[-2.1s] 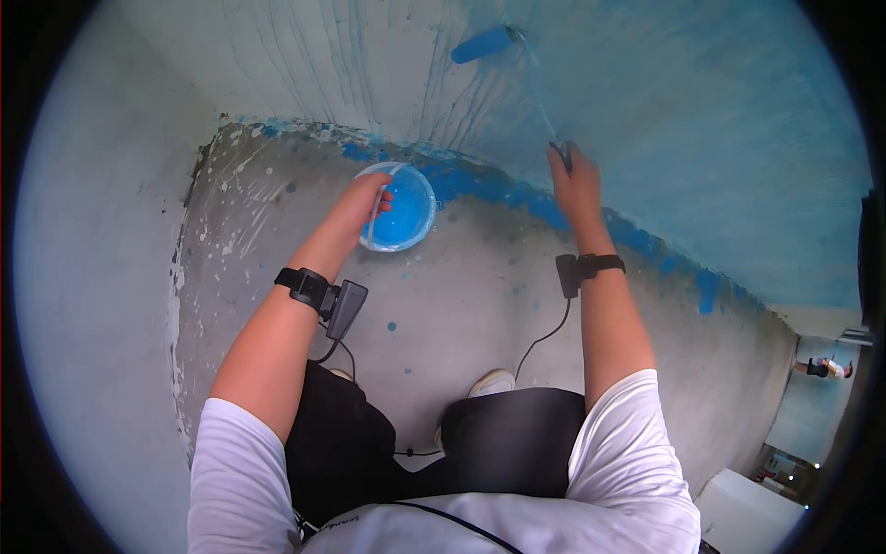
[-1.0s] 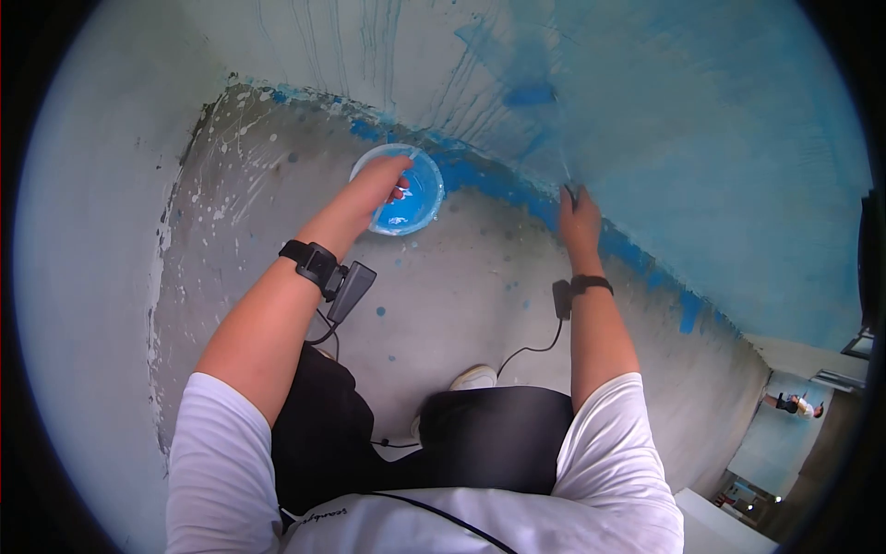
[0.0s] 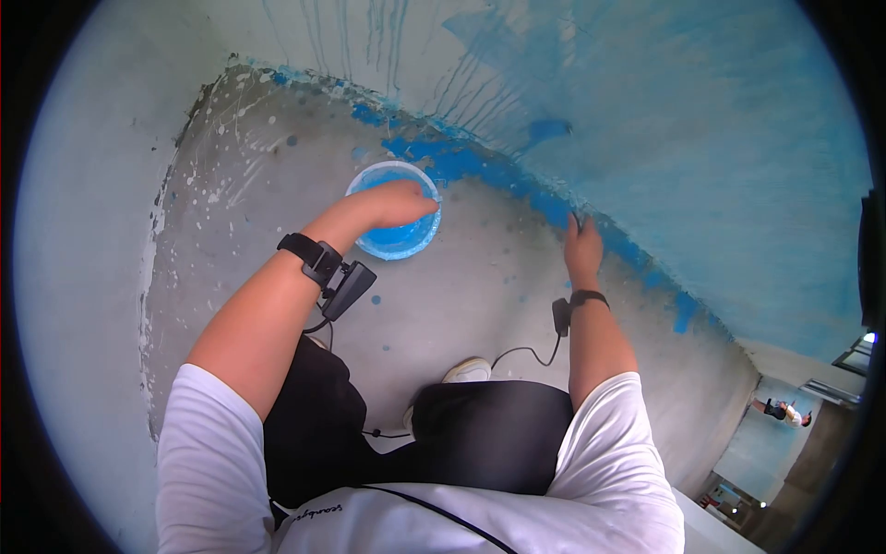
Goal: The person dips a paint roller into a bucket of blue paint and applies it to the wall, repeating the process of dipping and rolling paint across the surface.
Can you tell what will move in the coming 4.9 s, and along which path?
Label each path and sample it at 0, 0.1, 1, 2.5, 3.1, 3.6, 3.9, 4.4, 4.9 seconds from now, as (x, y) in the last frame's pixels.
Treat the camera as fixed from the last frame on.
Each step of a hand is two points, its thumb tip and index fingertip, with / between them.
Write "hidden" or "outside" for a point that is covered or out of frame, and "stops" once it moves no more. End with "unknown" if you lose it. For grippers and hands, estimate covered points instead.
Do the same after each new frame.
blue paint roller: (569, 163) (578, 174) (556, 166) (458, 116) (494, 141) (529, 164) (516, 159) (515, 161) (467, 135)
right hand: (568, 214)/(579, 218) (579, 225)/(589, 231) (563, 215)/(575, 226) (491, 159)/(509, 170) (520, 185)/(536, 194) (549, 208)/(560, 217) (537, 201)/(551, 209) (539, 202)/(552, 210) (503, 169)/(520, 174)

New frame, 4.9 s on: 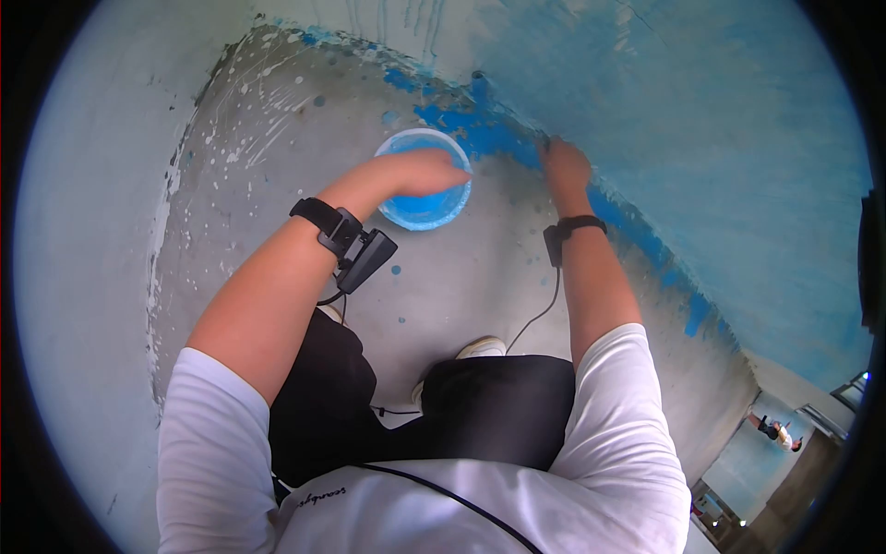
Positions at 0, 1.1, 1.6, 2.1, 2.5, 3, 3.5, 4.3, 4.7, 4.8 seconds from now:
blue paint roller: (505, 108) (601, 11) (620, 129) (612, 45) (612, 107) (628, 114) (619, 48) (591, 64) (577, 39) (592, 85)
right hand: (540, 147)/(557, 154) (590, 91)/(589, 101) (602, 177)/(602, 185) (594, 113)/(589, 124) (601, 163)/(600, 175) (608, 162)/(605, 170) (600, 113)/(597, 126) (591, 133)/(595, 147) (582, 111)/(587, 129) (593, 146)/(599, 160)

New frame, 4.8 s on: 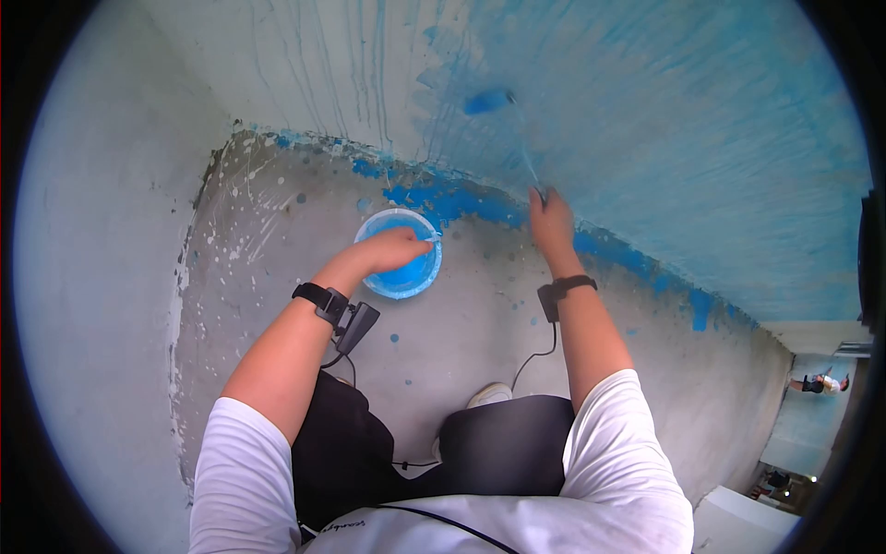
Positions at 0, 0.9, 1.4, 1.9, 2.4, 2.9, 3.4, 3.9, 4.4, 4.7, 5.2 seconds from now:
blue paint roller: (521, 136) (484, 145) (539, 195) (456, 166) (486, 209) (423, 235) (419, 239) (421, 233) (423, 237) stops
left hand: (430, 244)/(414, 250) (429, 245)/(412, 255) (433, 243)/(417, 253) (423, 234)/(413, 249) (400, 201)/(402, 213) stops
right hand: (533, 190)/(545, 200) (520, 195)/(534, 203) (562, 238)/(573, 245) (499, 205)/(511, 208) (522, 249)/(536, 267) (467, 251)/(489, 259) (448, 248)/(453, 250) (456, 245)/(459, 244) (451, 248)/(456, 247) (451, 248)/(456, 247) (467, 250)/(475, 243)

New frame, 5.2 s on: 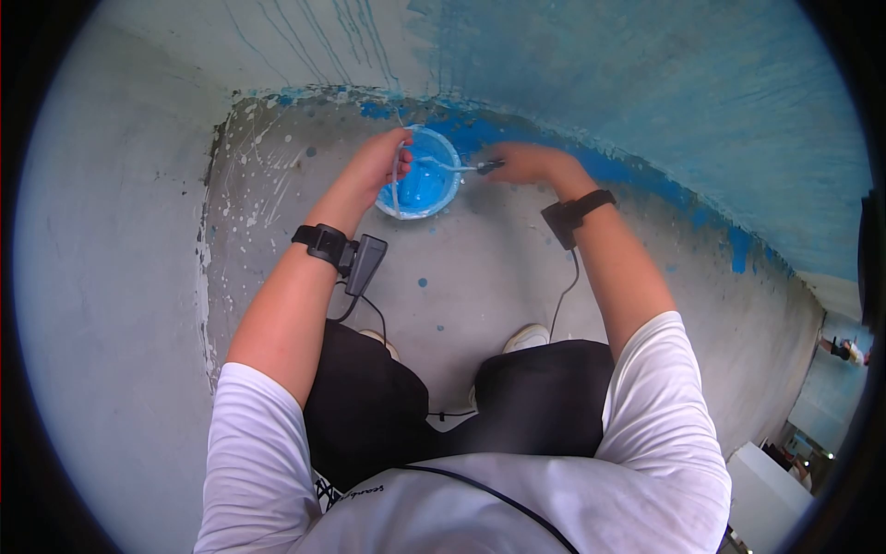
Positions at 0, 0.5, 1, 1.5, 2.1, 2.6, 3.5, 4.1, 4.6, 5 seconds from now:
blue paint roller: (443, 166) (454, 169) (462, 171) (457, 143) (521, 7) (546, 19) (555, 63) (413, 19) (507, 64) (420, 47)
small bucket of blue paint: (417, 173) (417, 173) (417, 175) (415, 173) (412, 171) (413, 170) (408, 170) (403, 170) stops
right hand: (486, 178)/(495, 171) (512, 185)/(521, 187) (521, 184)/(525, 192) (524, 157)/(538, 150) (558, 82)/(571, 89) (561, 87)/(571, 87) (572, 122)/(583, 122) (473, 75)/(493, 75) (542, 122)/(559, 122) (473, 92)/(492, 93)

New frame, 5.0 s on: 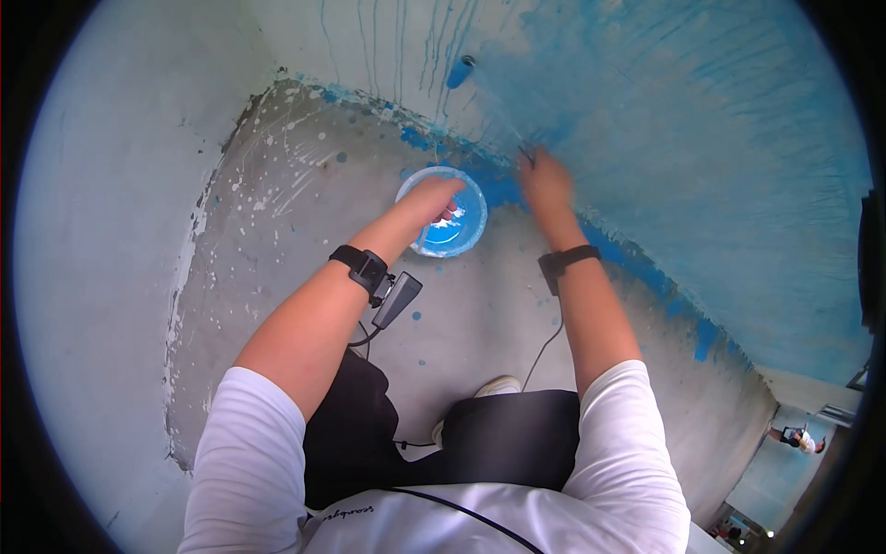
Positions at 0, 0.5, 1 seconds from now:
blue paint roller: (490, 100) (544, 143) (515, 135)
right hand: (524, 157)/(539, 163) (565, 199)/(579, 204) (543, 185)/(558, 190)

